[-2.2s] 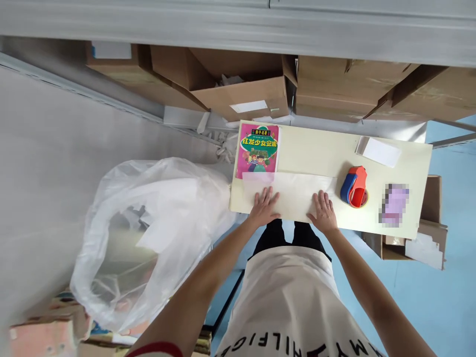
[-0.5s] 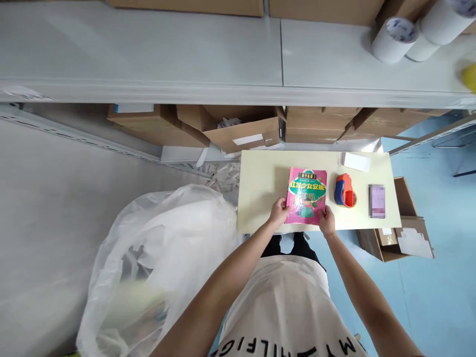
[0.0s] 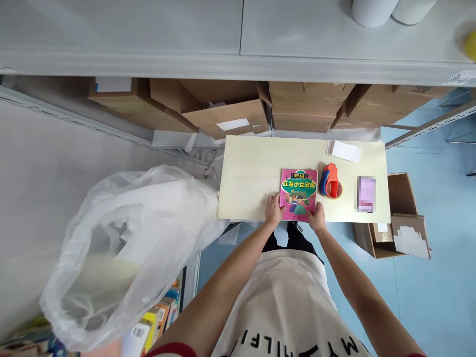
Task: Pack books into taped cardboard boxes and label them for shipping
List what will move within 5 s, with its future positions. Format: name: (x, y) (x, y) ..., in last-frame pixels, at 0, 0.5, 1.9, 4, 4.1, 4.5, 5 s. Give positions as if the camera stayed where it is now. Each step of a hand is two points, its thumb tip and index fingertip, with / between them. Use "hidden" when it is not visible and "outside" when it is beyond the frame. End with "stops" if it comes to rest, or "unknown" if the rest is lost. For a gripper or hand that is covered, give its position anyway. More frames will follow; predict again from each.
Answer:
pink book: (298, 194) (298, 193) (281, 184) (254, 185) (255, 186) (258, 188) (247, 169)
white foam wrapping sheet: (266, 194) (269, 196) (277, 184) (254, 192) (255, 191) (257, 193) (246, 175)
left hand: (285, 207)/(283, 195) (285, 208)/(288, 196) (282, 197)/(283, 196) (236, 184)/(246, 185) unknown
right hand: (308, 208)/(312, 203) (303, 210)/(310, 201) (277, 212)/(278, 201) (246, 198)/(253, 188) (260, 200)/(265, 187) (273, 207)/(273, 194) (264, 189)/(263, 179)

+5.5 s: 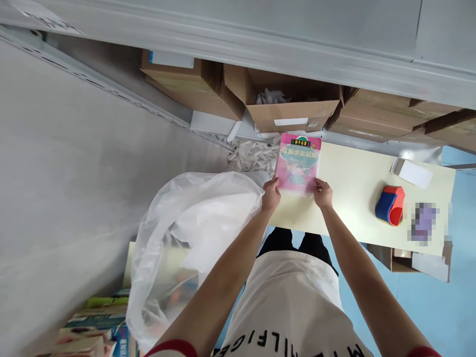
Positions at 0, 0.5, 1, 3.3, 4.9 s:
left hand: (275, 187)/(281, 178) (289, 202)/(292, 191) (307, 268)/(305, 253) outside outside
right hand: (315, 187)/(313, 179) (328, 197)/(329, 187) (327, 245)/(322, 235) outside outside

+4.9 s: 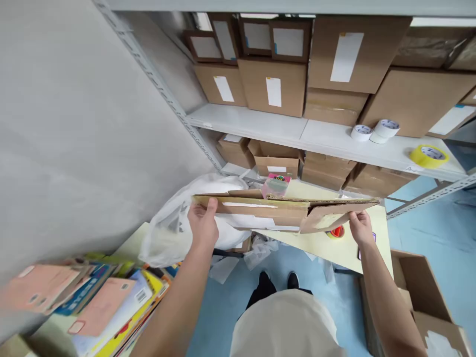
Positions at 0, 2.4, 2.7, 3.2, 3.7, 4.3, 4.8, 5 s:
cardboard box with white labels: (279, 213) (295, 195) (296, 187) (291, 198) (294, 195) (301, 200) (305, 194) (302, 196)
left hand: (213, 198)/(209, 197) (267, 212)/(277, 179) (268, 207)/(278, 194) (243, 238)/(270, 201) (264, 203)/(264, 190) (268, 205)/(261, 182) (290, 224)/(289, 191) (290, 223)/(290, 190)
right hand: (349, 212)/(347, 208) (320, 208)/(328, 186) (322, 208)/(322, 200) (331, 225)/(326, 211) (332, 218)/(334, 209) (324, 208)/(324, 199) (331, 201)/(330, 191) (342, 210)/(341, 208)

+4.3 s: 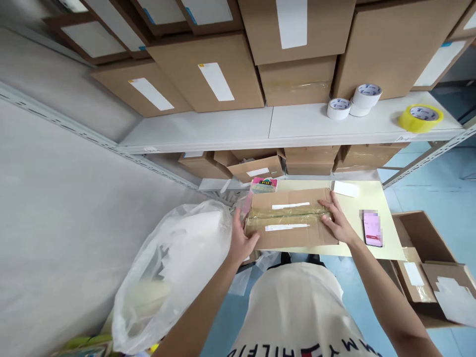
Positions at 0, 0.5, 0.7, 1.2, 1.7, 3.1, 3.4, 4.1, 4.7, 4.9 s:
cardboard box with white labels: (290, 219) (291, 210) (290, 209) (285, 207) (285, 203) (298, 228) (298, 228) (298, 228) (316, 225) (323, 224)
orange and blue tape dispenser: (339, 213) (339, 213) (339, 213) (334, 210) (341, 209) (319, 213) (315, 213) (321, 215) stops
left hand: (256, 229)/(238, 205) (287, 242)/(276, 203) (287, 241)/(276, 202) (286, 231)/(272, 200) (291, 216)/(273, 194) (302, 209)/(305, 213) (294, 213)/(295, 218) unknown
right hand: (320, 215)/(317, 201) (326, 205)/(321, 190) (340, 204)/(338, 200) (329, 220)/(332, 218) (341, 217)/(339, 218) (321, 205)/(335, 210) (319, 208)/(334, 213) (322, 209)/(335, 216) stops

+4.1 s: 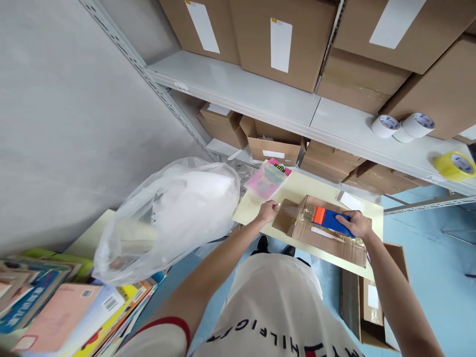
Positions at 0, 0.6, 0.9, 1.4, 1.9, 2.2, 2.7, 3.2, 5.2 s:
cardboard box with white labels: (326, 230) (328, 228) (331, 230) (331, 229) (331, 226) (305, 212) (289, 209) (287, 210) (301, 210)
orange and blue tape dispenser: (332, 220) (333, 219) (337, 220) (362, 226) (385, 240) (353, 221) (347, 219) (335, 222) (347, 245)
right hand: (335, 215)/(343, 226) (335, 216)/(346, 227) (336, 214)/(347, 227) (360, 223)/(375, 235) (385, 237)/(394, 250) (353, 219)/(365, 229) (348, 218)/(359, 226) (331, 220)/(335, 224) (334, 216)/(337, 205)

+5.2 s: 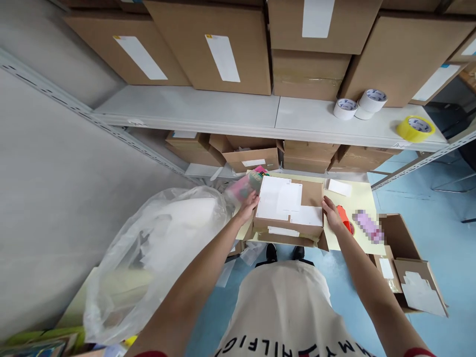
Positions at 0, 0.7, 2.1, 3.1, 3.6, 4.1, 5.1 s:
pink book: (246, 185) (246, 185) (246, 185) (255, 185) (255, 192) (236, 171) (299, 178)
white foam wrapping sheet: (242, 188) (242, 188) (242, 188) (251, 189) (250, 197) (233, 179) (287, 183)
cardboard box with white labels: (289, 209) (289, 212) (295, 205) (299, 204) (299, 201) (300, 204) (293, 214)
left hand: (261, 200)/(257, 193) (242, 203)/(237, 196) (271, 232)/(260, 196) (240, 190)/(242, 183) (241, 192)/(238, 188) (219, 174)/(218, 171) (277, 170)/(275, 167)
right hand: (323, 205)/(324, 193) (340, 211)/(340, 202) (311, 190)/(315, 178) (268, 232)/(261, 212) (267, 232)/(260, 213) (265, 231)/(254, 209) (316, 230)/(331, 210)

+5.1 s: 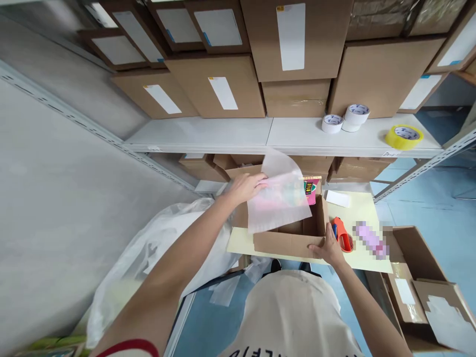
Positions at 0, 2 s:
pink book: (290, 190) (287, 218)
white foam wrapping sheet: (278, 195) (282, 210)
left hand: (266, 184)/(265, 181) (247, 259)/(260, 226)
right hand: (311, 243)/(328, 221) (330, 243)/(316, 227)

